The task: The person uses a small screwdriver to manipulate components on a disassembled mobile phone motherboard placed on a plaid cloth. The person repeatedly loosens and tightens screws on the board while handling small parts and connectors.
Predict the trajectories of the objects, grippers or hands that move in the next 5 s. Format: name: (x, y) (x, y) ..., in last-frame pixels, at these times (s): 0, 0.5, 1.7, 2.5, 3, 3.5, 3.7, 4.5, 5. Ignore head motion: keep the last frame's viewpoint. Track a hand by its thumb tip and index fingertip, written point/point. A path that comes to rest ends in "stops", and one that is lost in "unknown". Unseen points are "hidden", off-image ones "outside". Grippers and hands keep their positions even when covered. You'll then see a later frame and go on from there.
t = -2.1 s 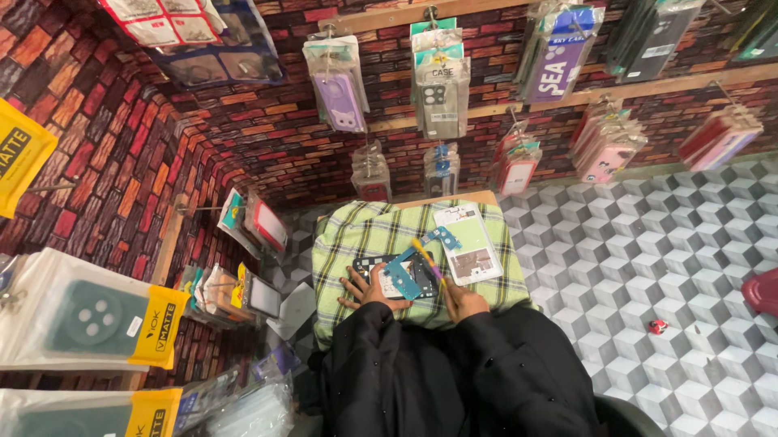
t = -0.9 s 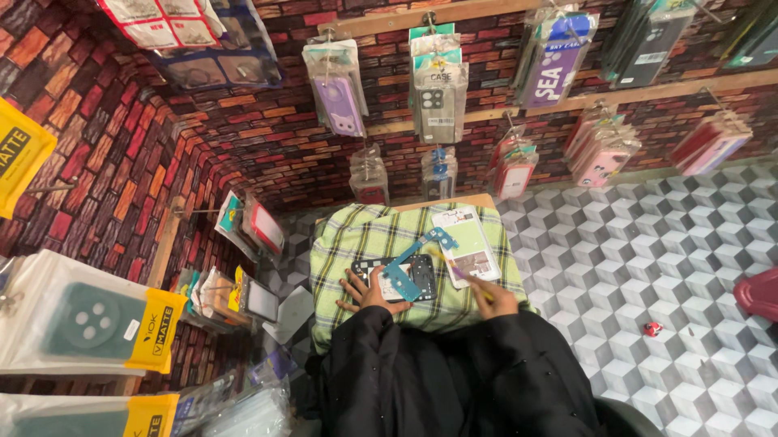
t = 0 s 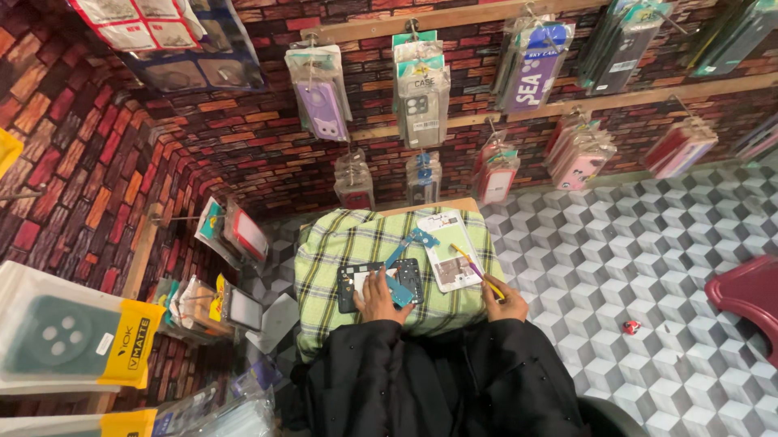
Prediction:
blue phone motherboard: (395, 256) (389, 262) (391, 298) (401, 299) (404, 296) (402, 299) (402, 299) (397, 300) (404, 302)
yellow and purple toothbrush: (477, 271) (474, 276) (447, 290) (432, 305) (433, 303) (423, 289) (423, 286) (421, 292) (427, 288)
left hand: (411, 306)/(381, 269) (393, 288)/(363, 268) (366, 280)/(366, 280) (372, 282)/(367, 281) (374, 283)/(368, 281) (378, 284)/(370, 282) (377, 286)/(370, 284) (379, 283)/(378, 275) (388, 285)/(386, 278)
right hand: (483, 285)/(490, 274) (486, 288)/(489, 280) (470, 298)/(465, 292) (453, 308)/(448, 305) (452, 306)/(448, 302) (444, 304)/(439, 291) (445, 303)/(441, 290) stops

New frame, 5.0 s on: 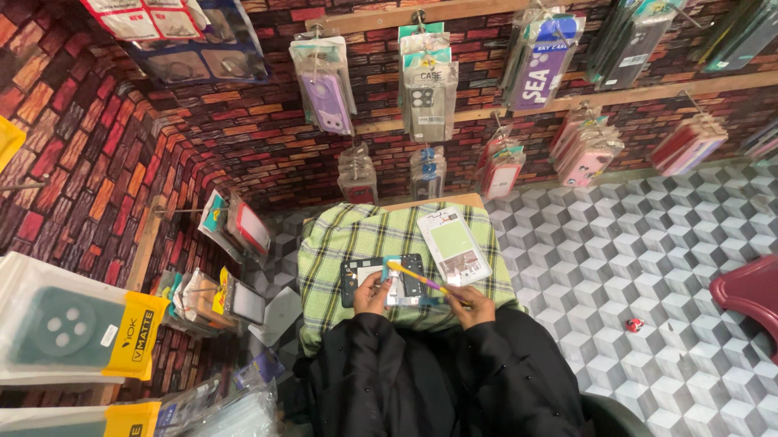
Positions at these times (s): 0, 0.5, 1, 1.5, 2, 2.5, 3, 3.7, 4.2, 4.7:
blue phone motherboard: (406, 299) (413, 291) (420, 290) (418, 283) (383, 285) (378, 290) (365, 297) (372, 301) stops
yellow and purple toothbrush: (429, 284) (429, 282) (426, 281) (430, 282) (461, 277) (447, 295) (432, 311) (452, 284) (448, 290) (443, 293)
left hand: (390, 281)/(388, 274) (392, 282)/(390, 273) (401, 290)/(395, 275) (396, 288)/(388, 272) (359, 284)/(337, 269) (401, 293)/(400, 283) (394, 302)/(401, 292) (415, 284)/(416, 275) (417, 283)/(417, 280) (420, 286)/(420, 284)
right hand: (448, 297)/(447, 285) (448, 297)/(447, 286) (444, 298)/(443, 288) (448, 295)/(445, 286) (477, 294)/(482, 283) (455, 310)/(457, 302) (447, 337)/(440, 318) (463, 318)/(451, 299) (458, 321)/(446, 302) (452, 326)/(440, 307)

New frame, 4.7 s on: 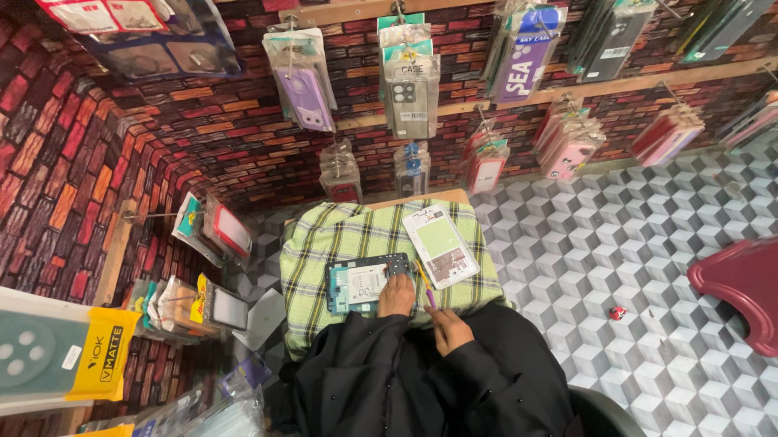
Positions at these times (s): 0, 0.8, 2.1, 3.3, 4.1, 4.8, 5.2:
blue phone motherboard: (362, 306) (364, 307) (364, 308) (364, 309) (366, 304) (401, 288) (415, 297)
yellow and purple toothbrush: (429, 293) (428, 296) (431, 288) (415, 272) (420, 276) stops
left hand: (406, 286)/(405, 283) (406, 286)/(409, 281) (404, 292)/(411, 275) (396, 311)/(391, 312) (400, 305)/(397, 285) (417, 321)/(410, 288) (417, 324)/(411, 289)
right hand: (438, 326)/(426, 307) (434, 327)/(423, 309) (446, 319)/(435, 295) (414, 314)/(407, 300) (413, 310)/(409, 299) (420, 303)/(419, 294) (419, 305)/(420, 297)

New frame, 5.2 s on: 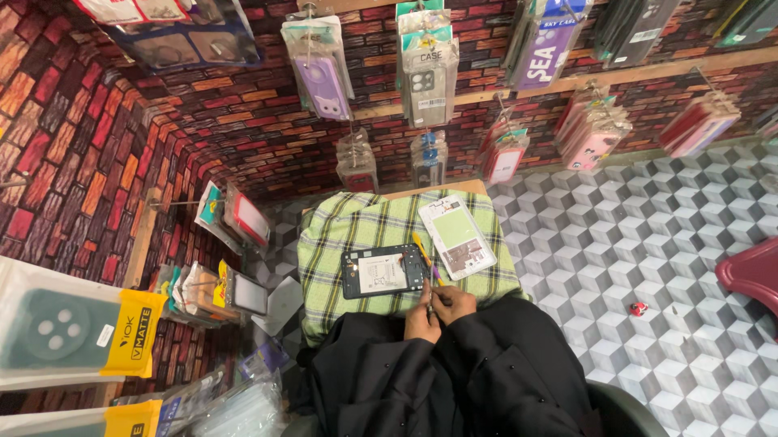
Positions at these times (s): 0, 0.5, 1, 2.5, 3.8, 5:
blue phone motherboard: (429, 286) (427, 288) (404, 279) (406, 290) (435, 289) (434, 291)
left hand: (430, 314)/(425, 279) (430, 314)/(422, 277) (426, 308)/(427, 281) (431, 292)/(428, 280) (427, 295)/(440, 286) (431, 294)/(444, 290)
right hand: (433, 295)/(434, 287) (434, 294)/(435, 288) (434, 292)/(433, 285) (453, 294)/(454, 280) (443, 296)/(443, 286) (440, 297)/(442, 287)

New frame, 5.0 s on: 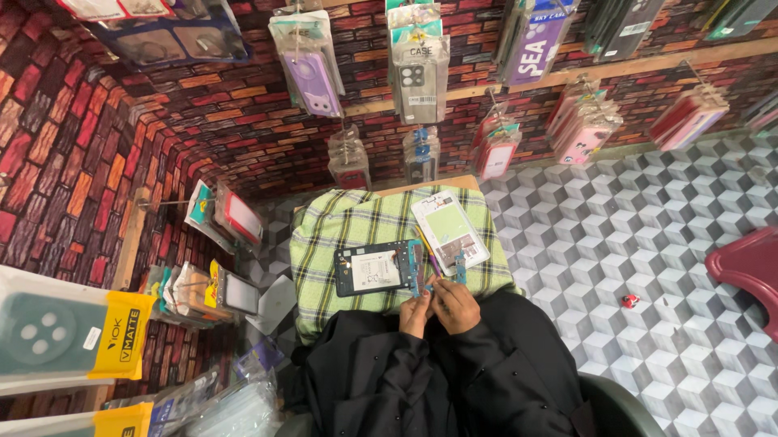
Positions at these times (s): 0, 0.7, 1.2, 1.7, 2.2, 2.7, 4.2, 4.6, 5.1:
blue phone motherboard: (428, 288) (423, 286) (409, 290) (399, 306) (411, 310) (415, 311) stops
left hand: (425, 291)/(438, 287) (414, 290)/(427, 278) (382, 283)/(403, 279) (375, 283)/(396, 292) (395, 279)/(415, 296) (403, 284)/(419, 303) stops
right hand: (434, 294)/(436, 284) (430, 295)/(432, 284) (472, 262)/(475, 260) (469, 253)/(468, 250) (472, 264)/(474, 255) (440, 285)/(442, 265) (439, 284)/(436, 264) (441, 284)/(437, 267) (461, 280)/(453, 268)

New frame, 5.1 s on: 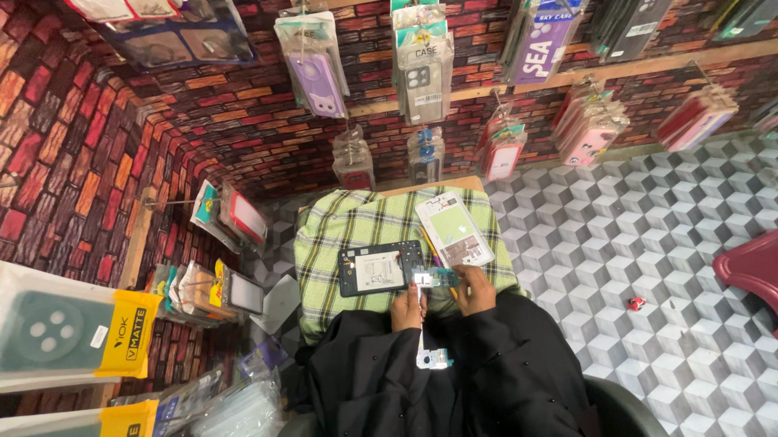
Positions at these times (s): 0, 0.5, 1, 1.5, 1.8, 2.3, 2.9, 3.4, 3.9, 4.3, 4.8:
blue phone motherboard: (421, 312) (421, 316) (393, 267) (388, 263) (381, 267) (382, 258) (382, 255) (386, 247) stops
yellow and purple toothbrush: (435, 259) (435, 259) (435, 259) (435, 259) (435, 259) (435, 259) (438, 267) (433, 302) stops
left hand: (411, 283)/(425, 307) (417, 284)/(427, 309) (364, 288)/(383, 265) (414, 293)/(396, 264) (408, 292)/(389, 275) (406, 292)/(390, 276) (404, 298)/(389, 273) stops
right hand: (464, 281)/(457, 269) (454, 278)/(453, 267) (439, 288)/(438, 289) (431, 303)/(427, 294) (455, 282)/(459, 273) (465, 268)/(467, 255) (459, 284)/(456, 266) (454, 311)/(453, 300) stops

